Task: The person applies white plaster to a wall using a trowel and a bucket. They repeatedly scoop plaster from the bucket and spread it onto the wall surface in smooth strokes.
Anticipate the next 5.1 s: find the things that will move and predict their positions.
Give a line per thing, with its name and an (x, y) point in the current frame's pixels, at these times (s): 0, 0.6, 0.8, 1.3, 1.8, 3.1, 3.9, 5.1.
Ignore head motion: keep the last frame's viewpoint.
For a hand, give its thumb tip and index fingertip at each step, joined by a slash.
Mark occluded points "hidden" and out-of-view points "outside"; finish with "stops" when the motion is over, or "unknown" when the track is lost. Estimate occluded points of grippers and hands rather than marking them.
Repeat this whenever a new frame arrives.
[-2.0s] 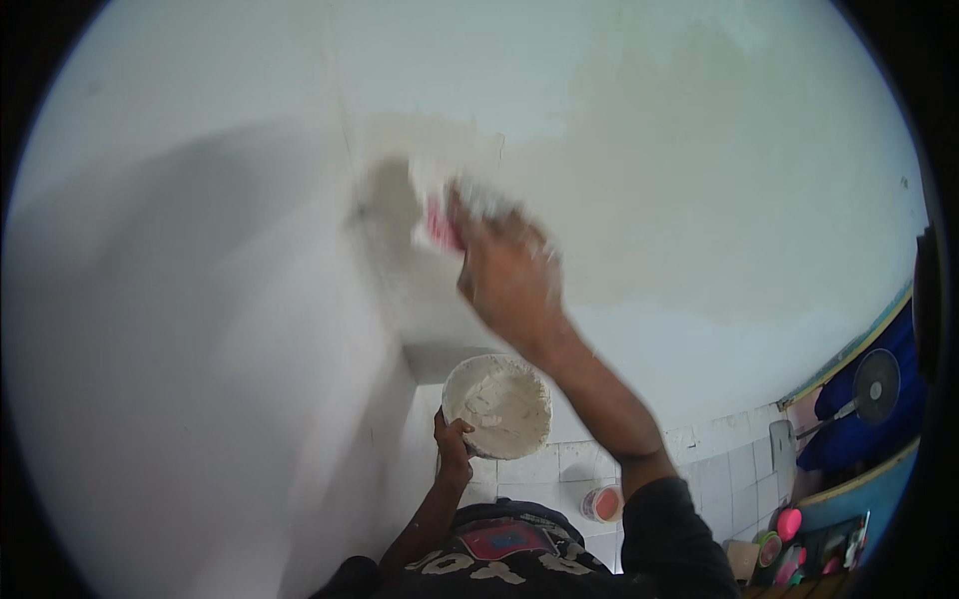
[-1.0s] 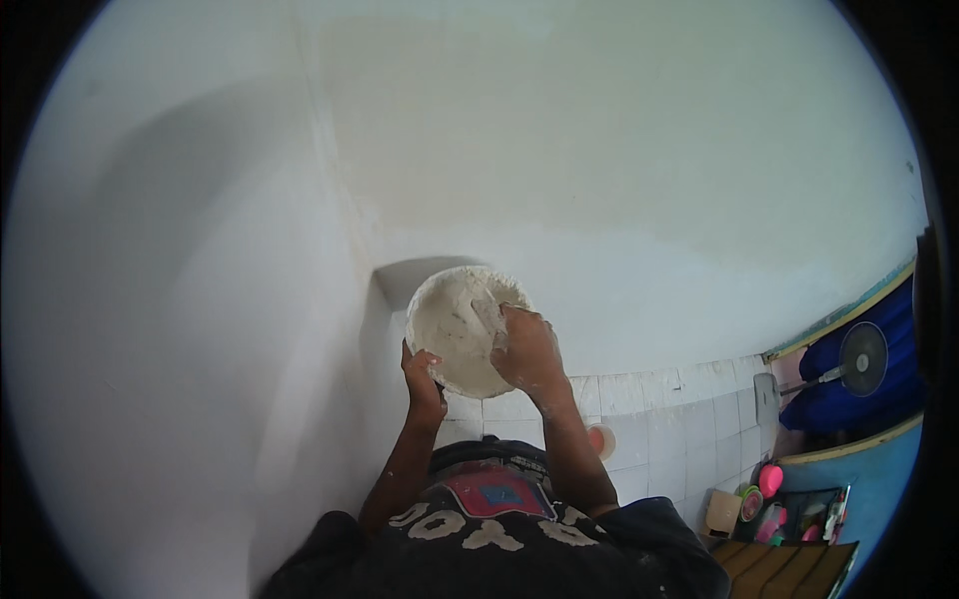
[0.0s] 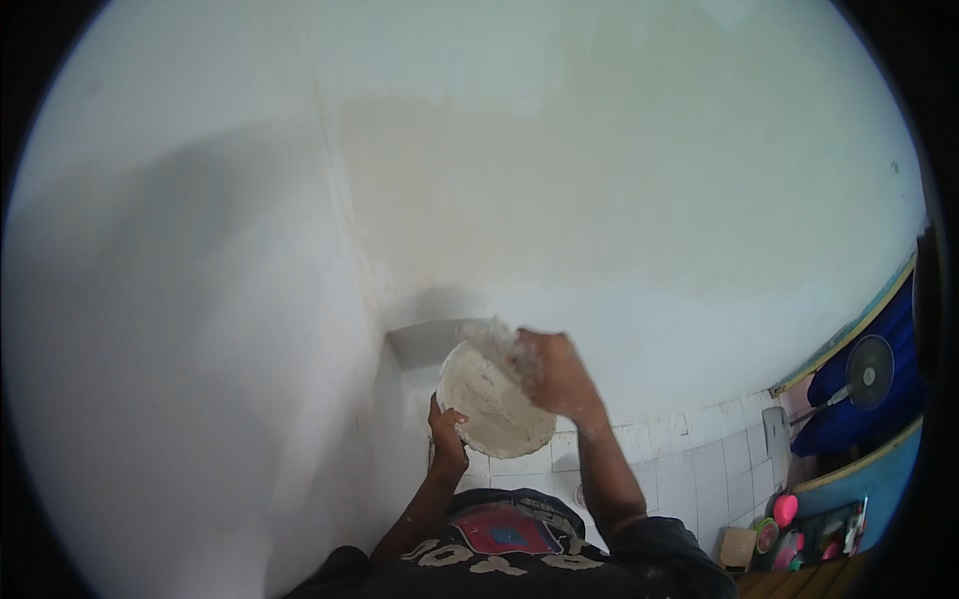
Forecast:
plaster-covered red trowel: (501, 344) (511, 129) (517, 184) (516, 13) outside outside (534, 113) (594, 50)
right hand: (521, 364)/(514, 338) (513, 182)/(494, 119) (529, 220)/(503, 167) (541, 24)/(548, 16) outside outside (544, 147)/(527, 101) (580, 95)/(579, 53)

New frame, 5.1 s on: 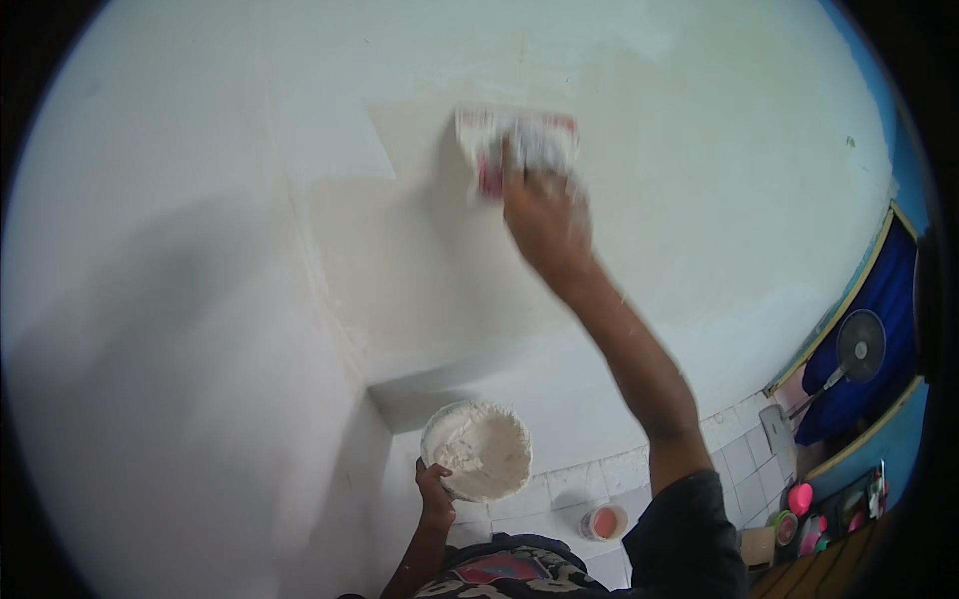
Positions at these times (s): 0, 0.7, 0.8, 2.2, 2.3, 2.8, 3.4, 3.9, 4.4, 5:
plaster-covered red trowel: (514, 148) (433, 185) (431, 218) (490, 431) (488, 432) (490, 451) (345, 149) (340, 257) (281, 54) (387, 266)
right hand: (505, 193)/(501, 153) (418, 220)/(411, 193) (419, 257)/(415, 228) (501, 449)/(501, 427) (500, 452)/(498, 428) (501, 454)/(495, 435) (378, 195)/(337, 143) (393, 289)/(372, 259) (330, 42)/(320, 35) (401, 296)/(380, 269)

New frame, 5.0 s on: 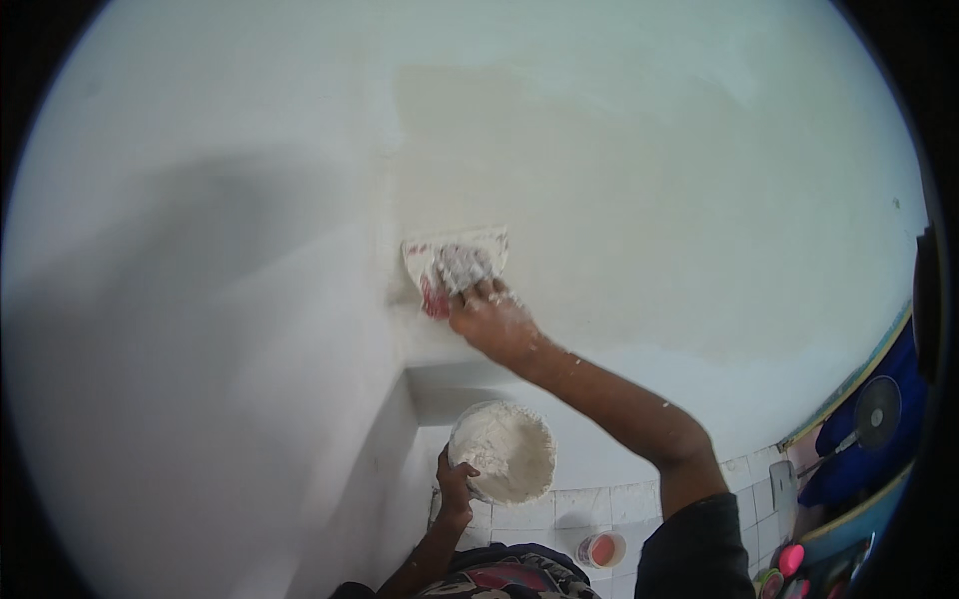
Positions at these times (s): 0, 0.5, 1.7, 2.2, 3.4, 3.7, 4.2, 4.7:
plaster-covered red trowel: (456, 267) (465, 57) (338, 35) (453, 296) (513, 445) (513, 444) (476, 105) (472, 195)
right hand: (464, 295)/(449, 268) (462, 112)/(451, 99) (386, 43)/(372, 35) (461, 329)/(447, 299) (530, 464)/(531, 432) (527, 456)/(527, 427) (495, 151)/(475, 105) (482, 227)/(468, 187)

